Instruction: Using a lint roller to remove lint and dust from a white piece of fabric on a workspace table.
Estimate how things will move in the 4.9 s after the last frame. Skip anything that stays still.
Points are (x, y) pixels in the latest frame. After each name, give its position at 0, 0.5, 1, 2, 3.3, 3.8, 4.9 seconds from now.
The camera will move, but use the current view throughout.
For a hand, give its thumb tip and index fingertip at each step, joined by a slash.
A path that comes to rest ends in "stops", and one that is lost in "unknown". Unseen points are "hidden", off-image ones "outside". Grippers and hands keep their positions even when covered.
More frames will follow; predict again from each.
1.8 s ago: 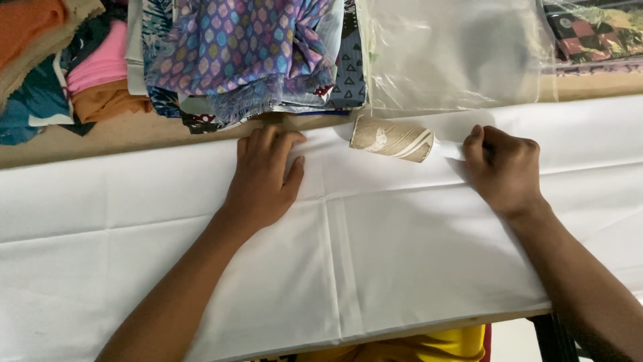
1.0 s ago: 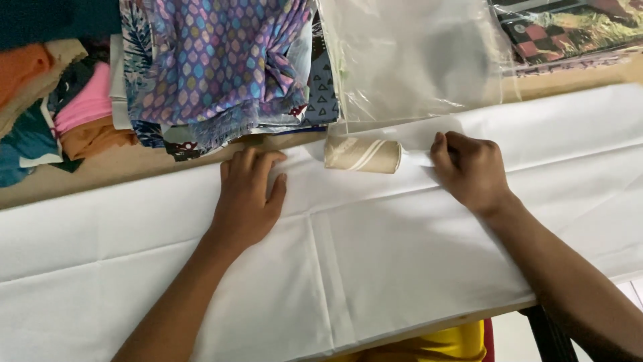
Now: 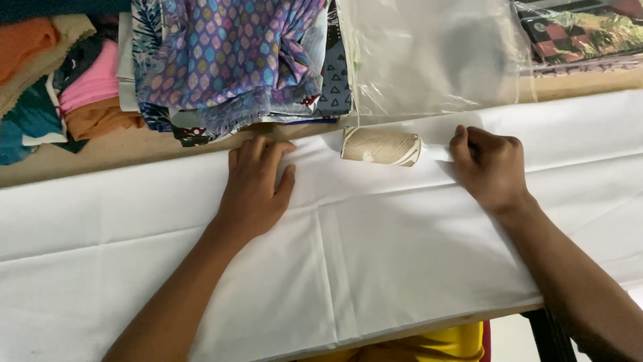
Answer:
lint roller with white handle: (394, 148) (397, 142) (401, 137) (392, 139) (433, 315) (376, 313) (516, 297)
right hand: (465, 129)/(479, 169) (465, 128)/(480, 162) (472, 124)/(487, 160) (462, 129)/(473, 153) outside/(481, 355) outside outside

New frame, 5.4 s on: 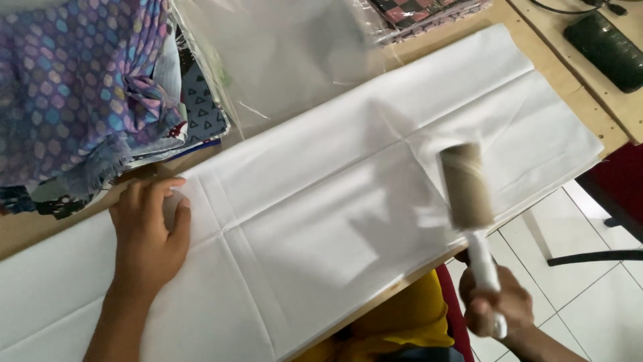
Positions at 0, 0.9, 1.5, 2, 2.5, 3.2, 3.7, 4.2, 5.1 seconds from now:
lint roller with white handle: (471, 216) (412, 271) (425, 251) (403, 264) (429, 249) (479, 220) (459, 222) (430, 235) (421, 251)
right hand: (482, 315)/(474, 306) (455, 350)/(447, 342) (462, 329)/(447, 330) (435, 336)/(444, 322) unknown

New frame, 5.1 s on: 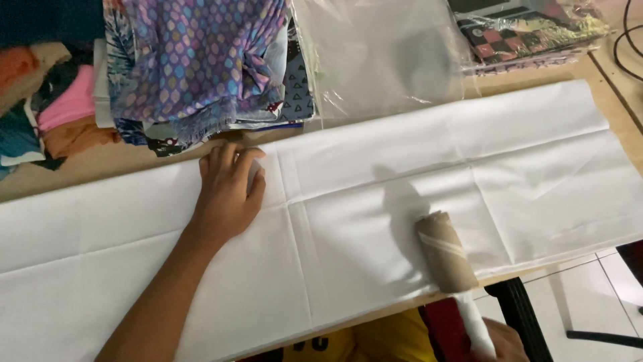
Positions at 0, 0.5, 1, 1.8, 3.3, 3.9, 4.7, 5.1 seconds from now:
lint roller with white handle: (456, 276) (520, 246) (467, 262) (438, 273) (552, 250) (570, 245) outside (570, 139)
left hand: (261, 174)/(261, 157) (260, 173)/(262, 156) (259, 173)/(263, 156) (261, 187)/(261, 208) (271, 186)/(251, 204) (276, 187)/(257, 206) (486, 292)/(462, 275) (471, 280)/(466, 290)
right hand: (467, 341)/(470, 349) (525, 332)/(508, 323) (501, 334)/(491, 330) (453, 347)/(449, 333) (539, 324)/(521, 317) (614, 328)/(576, 327) (597, 274)/outside (538, 222)/(551, 169)

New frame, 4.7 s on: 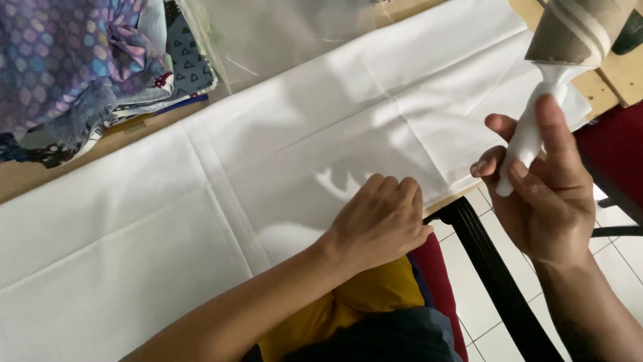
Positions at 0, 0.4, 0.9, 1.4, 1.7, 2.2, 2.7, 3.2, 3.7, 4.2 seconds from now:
lint roller with white handle: (561, 55) (465, 40) (255, 67) (273, 110) (282, 112) (310, 124) (292, 111) (313, 132) (295, 128) (313, 173)
left hand: (424, 220)/(400, 210) (411, 213)/(408, 224) (153, 115)/(157, 129) (177, 132)/(162, 117) (170, 133)/(163, 132) (170, 133)/(166, 131) (166, 133)/(163, 134) stops
right hand: (514, 174)/(545, 106) (453, 137)/(456, 79) (295, 52)/(320, 87) (304, 75)/(332, 102) (309, 76)/(318, 94) (316, 84)/(324, 108) (313, 72)/(323, 93) (323, 83)/(330, 91) (318, 84)/(334, 100) (311, 112)/(331, 124)

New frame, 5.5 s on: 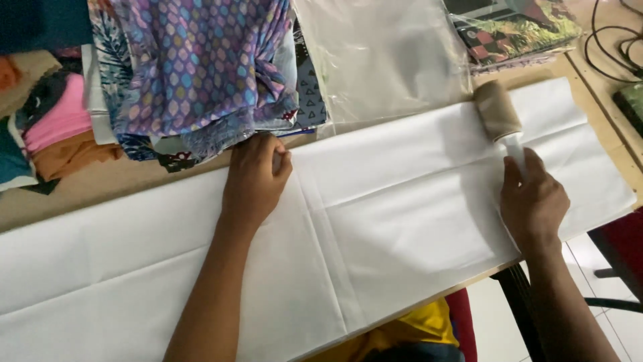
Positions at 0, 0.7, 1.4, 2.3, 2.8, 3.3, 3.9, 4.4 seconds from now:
lint roller with white handle: (503, 127) (575, 111) (472, 164) (542, 117) (529, 124) (570, 110) (491, 152) (472, 177)
right hand: (505, 165)/(515, 154) (579, 147)/(584, 166) (506, 189)/(524, 204) (556, 148)/(571, 174) (543, 161)/(559, 184) (578, 138)/(587, 179) (522, 171)/(539, 185) (506, 200)/(523, 213)

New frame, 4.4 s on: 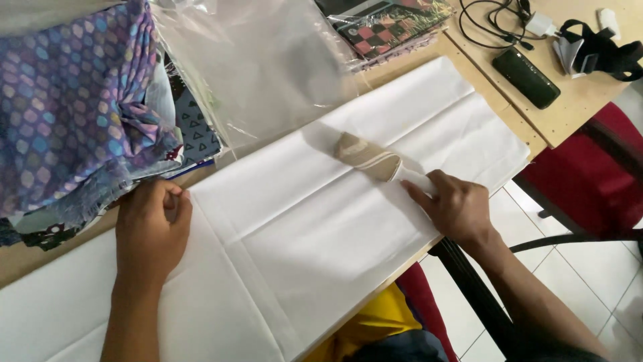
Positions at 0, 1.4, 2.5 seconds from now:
lint roller with white handle: (383, 165) (492, 160) (458, 186)
right hand: (415, 180)/(434, 188) (506, 198)/(518, 209) (483, 231)/(483, 219)

